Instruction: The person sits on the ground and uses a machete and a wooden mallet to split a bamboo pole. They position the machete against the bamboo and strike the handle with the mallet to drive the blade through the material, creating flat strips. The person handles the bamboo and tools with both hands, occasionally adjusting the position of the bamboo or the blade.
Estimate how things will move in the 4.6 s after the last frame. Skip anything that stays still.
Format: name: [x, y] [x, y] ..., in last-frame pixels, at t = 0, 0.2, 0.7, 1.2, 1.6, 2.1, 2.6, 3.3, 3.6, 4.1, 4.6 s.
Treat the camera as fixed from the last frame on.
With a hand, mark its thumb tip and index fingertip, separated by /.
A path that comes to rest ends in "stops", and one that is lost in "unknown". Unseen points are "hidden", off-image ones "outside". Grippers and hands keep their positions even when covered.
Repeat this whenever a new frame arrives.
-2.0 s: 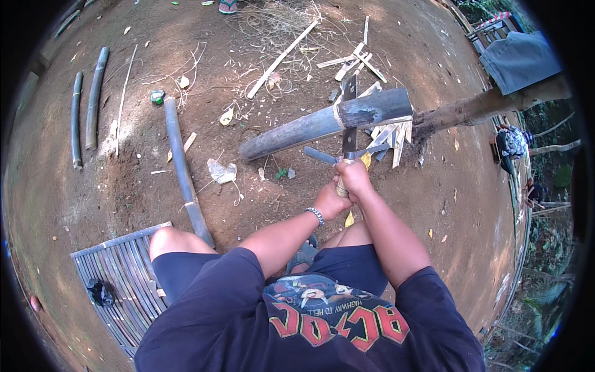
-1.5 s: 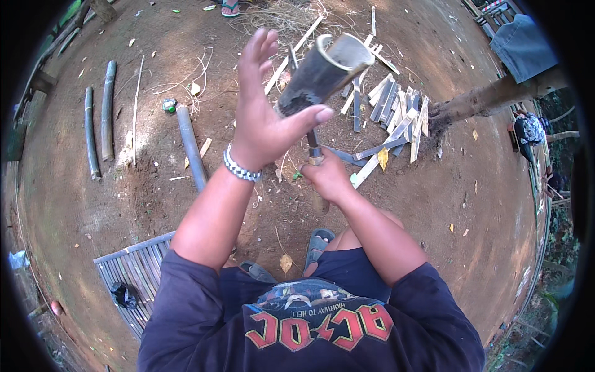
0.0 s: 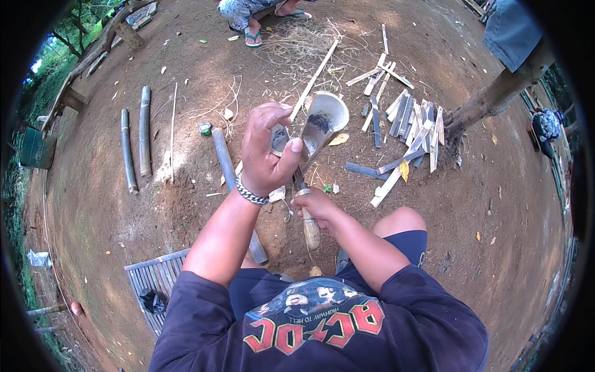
machete with wooden handle: [298, 177] [300, 172] [299, 169] [301, 173] [303, 169] [297, 176] [301, 171] [315, 156] [298, 169] [293, 172] [280, 187]
gray bamboo length with dark patch: [282, 141] [281, 133] [279, 152] [283, 162] [295, 164] [276, 158] [266, 156] [272, 159] [276, 160] [273, 160] [282, 171]
wide half-round bamboo piece: [319, 128] [318, 120] [311, 113] [321, 116] [336, 113] [347, 125] [358, 143] stops
left hand: [300, 139]/[288, 106] [288, 125]/[285, 100] [271, 127]/[266, 103] [272, 131]/[267, 108] [294, 133]/[290, 108] [258, 130]/[249, 110] [252, 130]/[223, 109] [254, 124]/[250, 110] [265, 122]/[266, 120] [262, 125]/[262, 135] [249, 150]/[255, 154]
right hand: [293, 202]/[295, 203] [299, 197]/[301, 195] [298, 192]/[302, 184] [304, 205]/[309, 199] [301, 195]/[308, 191] [305, 201]/[310, 198] [298, 193]/[299, 192] [319, 227]/[323, 196] [307, 232]/[311, 198] [306, 233]/[312, 198] [305, 248]/[308, 208]

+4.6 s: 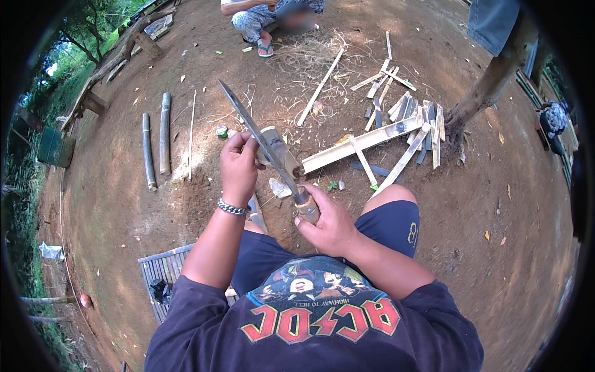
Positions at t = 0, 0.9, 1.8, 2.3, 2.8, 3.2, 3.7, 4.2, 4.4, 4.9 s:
machete with wooden handle: [279, 166] [285, 144] [277, 128] [275, 135] [273, 136] [271, 135] [271, 137] [279, 130] [283, 145] [295, 150]
gray bamboo length with dark patch: [282, 153] [282, 152] [280, 148] [278, 153] [277, 155] [276, 155] [277, 153] [276, 152] [278, 157] [282, 167]
left hand: [254, 136]/[260, 140] [267, 126]/[270, 130] [261, 121]/[266, 122] [261, 124]/[266, 128] [259, 127]/[265, 131] [258, 128]/[263, 133] [258, 130]/[263, 133] [213, 40]/[220, 33] [283, 10]/outside [308, 60]/[307, 36]
right hand: [300, 220]/[303, 185] [308, 192]/[315, 166] [295, 169]/[305, 147] [292, 179]/[303, 157] [291, 179]/[302, 158] [290, 177]/[300, 154] [292, 179]/[300, 155] [297, 173]/[309, 156] [290, 175]/[300, 158] [311, 184]/[321, 168]

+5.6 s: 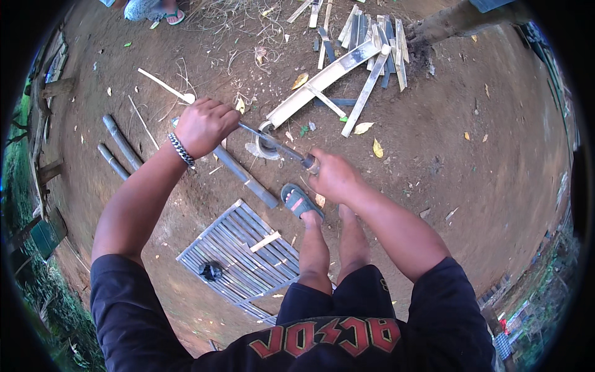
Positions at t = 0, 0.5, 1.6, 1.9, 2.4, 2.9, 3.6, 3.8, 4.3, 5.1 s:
machete with wooden handle: [279, 146] [289, 138] [370, 158] [369, 160] [361, 161] [354, 159] [357, 163] [355, 159] [339, 157] [245, 115]
gray bamboo length with dark patch: [266, 146] [261, 168] [311, 134] [311, 134] [311, 134] [311, 134] [309, 127] [305, 127] [286, 156] [214, 166]
long narrow bamboo strip: hidden [293, 74] [310, 69] [284, 75] [237, 90] [210, 60] [227, 41] stops
left hand: [231, 125]/[233, 117] [245, 124]/[249, 104] [279, 122]/[270, 118] [278, 112]/[270, 110] [244, 133]/[239, 137] [233, 83]/[235, 91] [321, 169]/[313, 170] [318, 169]/[311, 170] [304, 176]/[300, 170] [235, 149]/[239, 146]
right hand: [314, 178]/[314, 154] [329, 169]/[325, 156] [367, 184]/[373, 178] [365, 187]/[370, 182] [359, 192]/[365, 187] [357, 189]/[361, 182] [364, 194]/[366, 187] [363, 191]/[366, 184] [349, 204]/[355, 196] [245, 165]/[261, 150]

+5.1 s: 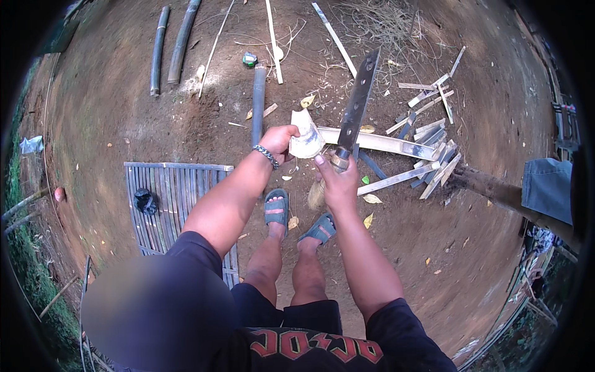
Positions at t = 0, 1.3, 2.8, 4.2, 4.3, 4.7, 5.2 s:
machete with wooden handle: [351, 126] [344, 148] [306, 148] [323, 155] [333, 146] [328, 152] [356, 138]
gray bamboo length with dark patch: [305, 136] [308, 113] [327, 128] hidden hidden [330, 130] [379, 129]
left hand: [299, 133]/[303, 134] [306, 117]/[299, 111] [290, 125]/[288, 114] [380, 110]/[393, 56] [396, 104]/[412, 49] [404, 96]/[418, 42] [329, 90]/[336, 83]
right hand: [316, 157]/[329, 157] [331, 196]/[343, 181] [318, 197]/[327, 175] [333, 194]/[340, 173] [337, 193]/[344, 173] [337, 196]/[345, 176] [362, 184]/[371, 166]

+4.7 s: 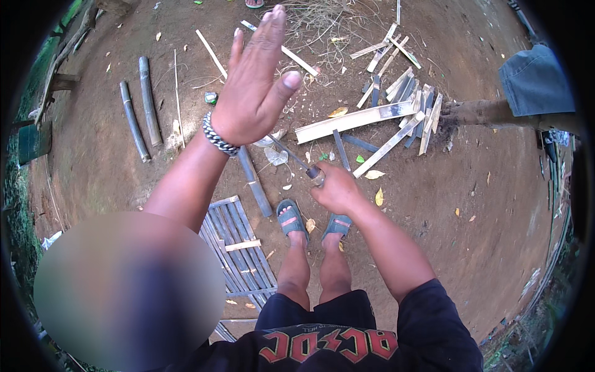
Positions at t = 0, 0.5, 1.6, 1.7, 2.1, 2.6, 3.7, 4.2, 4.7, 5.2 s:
machete with wooden handle: [291, 154] [309, 131] [277, 124] [270, 120] [307, 128] [306, 130] [324, 191] [291, 152] [286, 153] [293, 149]
gray bamboo length with dark patch: [265, 140] [283, 121] [268, 120] [262, 117] [263, 119] [212, 117] [273, 127] [276, 130] [276, 140] [273, 139]
long narrow bamboo strip: hidden hidden [269, 110] [264, 106] [322, 115] [303, 103] stops
left hand: [296, 81]/[285, 23] [264, 102]/[268, 92] [253, 120]/[250, 114] [248, 117]/[245, 112] [242, 114]/[239, 110] [149, 125]/[148, 117] [248, 118]/[250, 112] [267, 131]/[268, 129] [271, 140]/[270, 140] [258, 138]/[263, 134]
right hand: [314, 190]/[318, 168] [334, 169]/[338, 149] [302, 154]/[305, 140] [302, 150]/[305, 138] [328, 155]/[332, 146] [313, 155]/[319, 150] [327, 228]/[333, 219] [304, 202]/[312, 187] [299, 203]/[309, 187] [305, 199]/[314, 185]

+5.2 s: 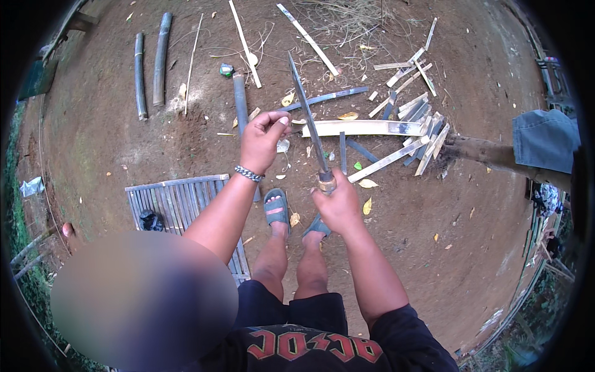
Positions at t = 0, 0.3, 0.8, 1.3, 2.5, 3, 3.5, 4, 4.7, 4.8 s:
machete with wooden handle: [314, 138] [311, 138] [320, 144] [315, 134] [304, 125] [335, 180] [337, 238] [347, 221] [343, 227] [342, 227]
gray bamboo length with dark patch: [297, 123] [301, 122] [302, 123] [303, 125] [283, 107] [270, 87] [340, 53] [315, 78] stops
long narrow bamboo strip: hidden hidden hidden hidden [299, 92] [352, 109] stops
short gray bamboo slat: [343, 153] [343, 153] [343, 153] [343, 153] [343, 153] [343, 153] [343, 153] [343, 153] [325, 154] [324, 155]
left hand: [283, 118]/[287, 115] [262, 89]/[262, 73] [390, 101]/[399, 49] [306, 119]/[308, 104] [287, 103]/[284, 96] [270, 63]/[265, 58] [337, 100]/[330, 83] [337, 159]/[325, 156] [315, 148]/[314, 149] [314, 148]/[312, 150]
right hand: [314, 190]/[325, 178] [314, 192]/[324, 178] [320, 190]/[328, 176] [320, 186]/[330, 172] [320, 161]/[324, 153] [332, 211]/[337, 206] [332, 258]/[336, 256] [340, 247]/[344, 245] [335, 249]/[338, 249] [335, 249]/[338, 249]

